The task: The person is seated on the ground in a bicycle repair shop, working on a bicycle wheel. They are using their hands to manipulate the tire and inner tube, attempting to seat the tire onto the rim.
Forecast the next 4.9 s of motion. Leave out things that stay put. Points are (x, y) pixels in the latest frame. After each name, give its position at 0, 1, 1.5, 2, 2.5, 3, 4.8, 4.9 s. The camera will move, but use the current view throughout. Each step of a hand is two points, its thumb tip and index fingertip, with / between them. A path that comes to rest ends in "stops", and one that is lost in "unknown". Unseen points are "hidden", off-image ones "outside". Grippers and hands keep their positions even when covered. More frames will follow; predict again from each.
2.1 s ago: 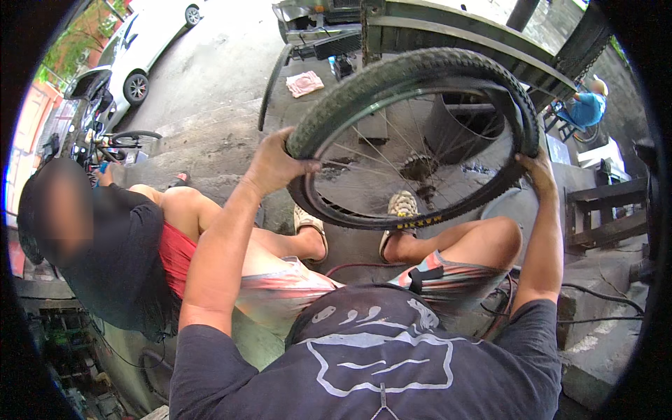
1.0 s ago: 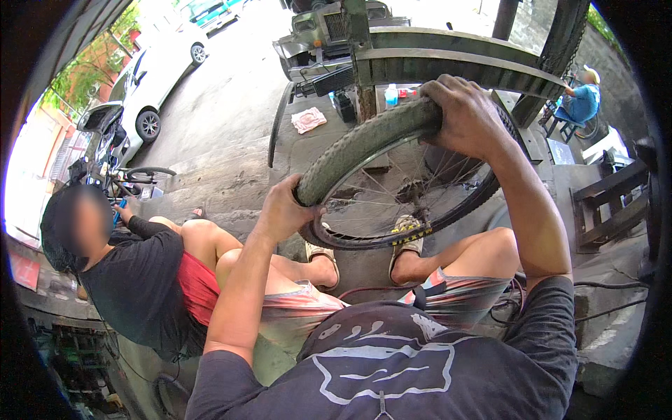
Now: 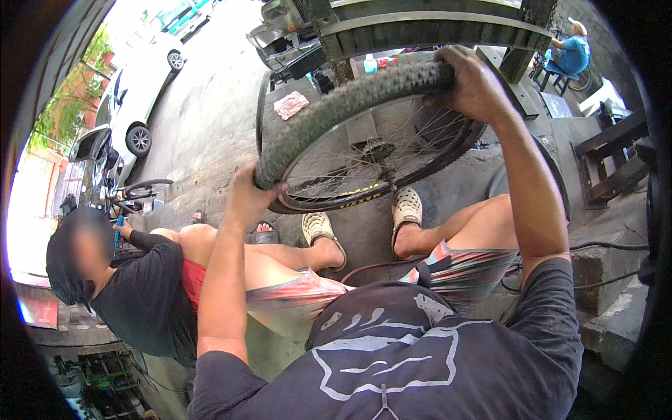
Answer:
bicycle wheel with knobby black tire and inner tube: (373, 142) (359, 154) (356, 166) (349, 170) (348, 159) (355, 168) (361, 180) (356, 178)
left hand: (286, 186)/(274, 171) (296, 178)/(278, 156) (285, 195)/(275, 173) (283, 200)/(268, 180) (276, 195)/(260, 176) (305, 177)/(293, 157) (300, 200)/(286, 174) (295, 198)/(278, 162)
right hand: (432, 95)/(436, 56) (392, 112)/(381, 82) (413, 116)/(406, 84) (381, 125)/(374, 90) (398, 109)/(394, 73) (416, 120)/(400, 75) (391, 142)/(379, 128) (375, 133)/(366, 121)

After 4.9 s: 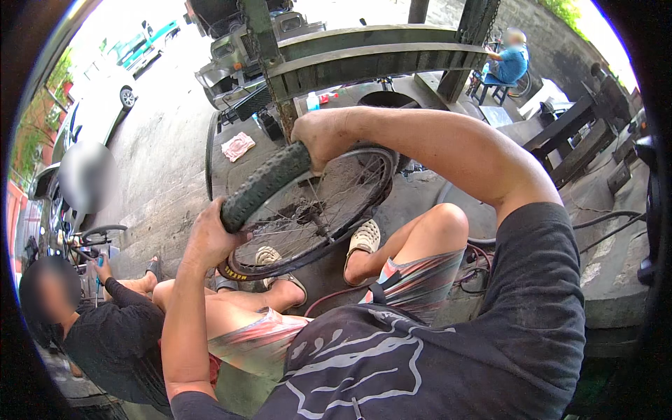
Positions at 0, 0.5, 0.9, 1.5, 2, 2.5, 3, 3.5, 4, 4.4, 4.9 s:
bicycle wheel with knobby black tire and inner tube: (307, 210) (314, 205) (321, 229) (336, 265) (330, 271) (332, 270) (331, 268) (299, 186) (300, 182) (306, 178) (308, 180)
left hand: (251, 234)/(233, 200) (270, 204)/(252, 185) (275, 278)/(263, 241) (302, 330)/(301, 319) (304, 331)/(305, 318) (304, 332)/(304, 317) (302, 330)/(300, 310) (246, 202)/(231, 174) (239, 198)/(227, 166) (235, 210)/(226, 186) (226, 215)/(219, 189)
right hand: (321, 167)/(312, 156) (332, 162)/(317, 143) (376, 206)/(363, 182) (423, 284)/(412, 270) (423, 284)/(413, 269) (424, 284)/(411, 268) (421, 274)/(409, 256) (345, 144)/(331, 106) (372, 138)/(371, 103) (378, 137)/(379, 105) (374, 143)/(372, 113)

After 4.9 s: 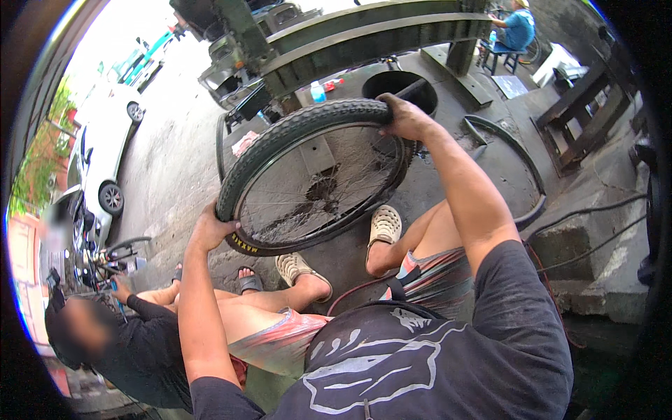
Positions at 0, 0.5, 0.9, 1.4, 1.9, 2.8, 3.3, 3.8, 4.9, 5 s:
bicycle wheel with knobby black tire and inner tube: (315, 181) (302, 203) (310, 189) (315, 208) (337, 206) (336, 201) (339, 203) (342, 206) (344, 202) (343, 198)
left hand: (236, 226)/(227, 200) (283, 172)/(287, 129) (243, 203)/(231, 160) (265, 203)/(242, 148) (302, 177)/(288, 160) (310, 178)/(281, 152) (321, 185)/(302, 145) (336, 199)/(313, 148) (340, 224)/(306, 176) (339, 220)/(301, 167)
right hand: (379, 133)/(374, 102) (351, 159)/(346, 114) (365, 149)/(359, 121) (274, 194)/(266, 169) (356, 154)/(347, 157) (330, 157)/(318, 167) (341, 165)/(334, 164) (354, 155)/(343, 155) (361, 164)/(357, 164) (366, 164)/(362, 163)

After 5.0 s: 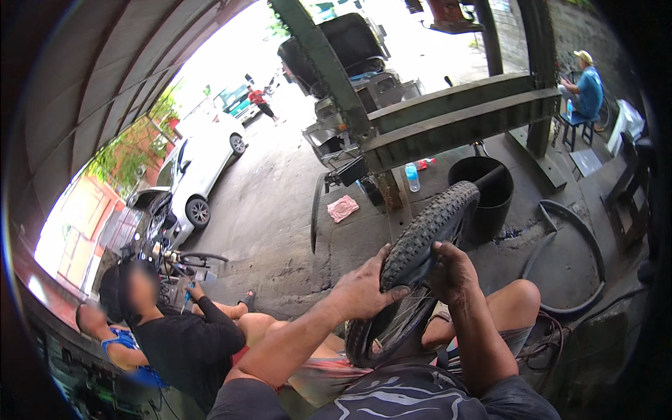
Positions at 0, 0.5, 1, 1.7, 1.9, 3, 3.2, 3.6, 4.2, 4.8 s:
bicycle wheel with knobby black tire and inner tube: (412, 273) (400, 277) (404, 282) (414, 280) (404, 281) (399, 284) (401, 285) (395, 285) (400, 282) (393, 283)
left hand: (404, 290)/(383, 241) (387, 315)/(362, 257) (402, 293)/(378, 245) (396, 289)/(384, 241) (391, 296)/(387, 277) (393, 326)/(389, 293) (389, 317)/(389, 287) (371, 321)/(375, 293) (363, 317)/(389, 296) (367, 330)/(368, 304)
right hand: (436, 247)/(433, 246) (412, 259)/(405, 250) (411, 262)/(408, 250) (419, 267)/(407, 261) (411, 284)/(405, 269) (407, 307)/(409, 291) (405, 301)/(409, 281) (383, 316)/(394, 299) (388, 315)/(391, 301) (379, 325)/(384, 305)

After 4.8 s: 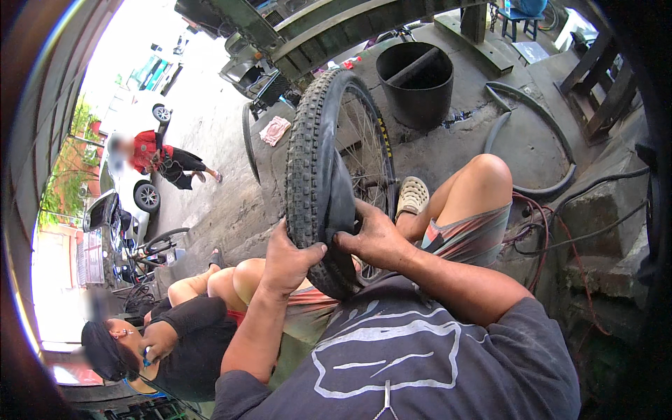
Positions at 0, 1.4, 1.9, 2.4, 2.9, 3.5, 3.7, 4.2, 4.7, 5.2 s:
left hand: (326, 245)/(319, 215) (343, 244)/(344, 222) (336, 238)/(338, 219) (342, 238)/(341, 223) (332, 249)/(337, 228) (346, 234)/(342, 223) (343, 244)/(343, 224) (337, 250)/(345, 221) (339, 246)/(342, 227) (337, 258)/(344, 225)
right hand: (339, 236)/(338, 212) (347, 229)/(339, 215) (344, 229)/(341, 218) (343, 228)/(337, 214) (340, 235)/(333, 220) (343, 231)/(339, 220) (343, 234)/(335, 220) (343, 241)/(337, 216) (345, 242)/(336, 221) (342, 248)/(337, 228)

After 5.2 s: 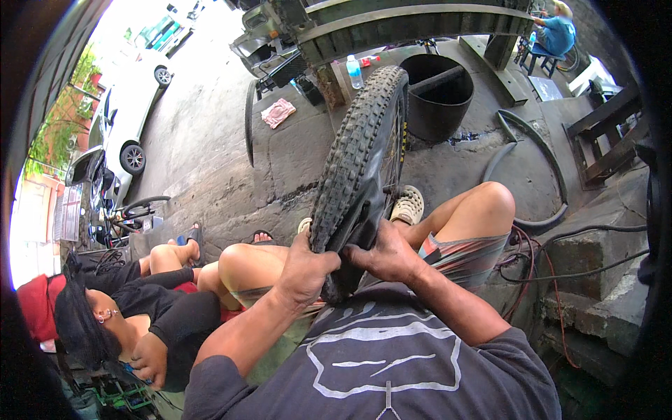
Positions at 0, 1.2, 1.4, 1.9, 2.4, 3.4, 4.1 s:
bicycle wheel with knobby black tire and inner tube: (359, 184) (350, 187) (347, 185) (351, 182) (334, 180) (331, 176) (341, 172)
left hand: (340, 260)/(350, 227) (334, 251)/(328, 218) (330, 256)/(306, 226) (294, 182)/(297, 132) (272, 141)/(285, 113) (284, 175)/(280, 144) (305, 189)/(293, 157)
right hand: (345, 250)/(341, 228) (348, 251)/(335, 237) (340, 244)/(337, 221) (335, 281)/(335, 219) (381, 168)/(354, 132) (365, 128)/(353, 109) (351, 153)/(332, 121)

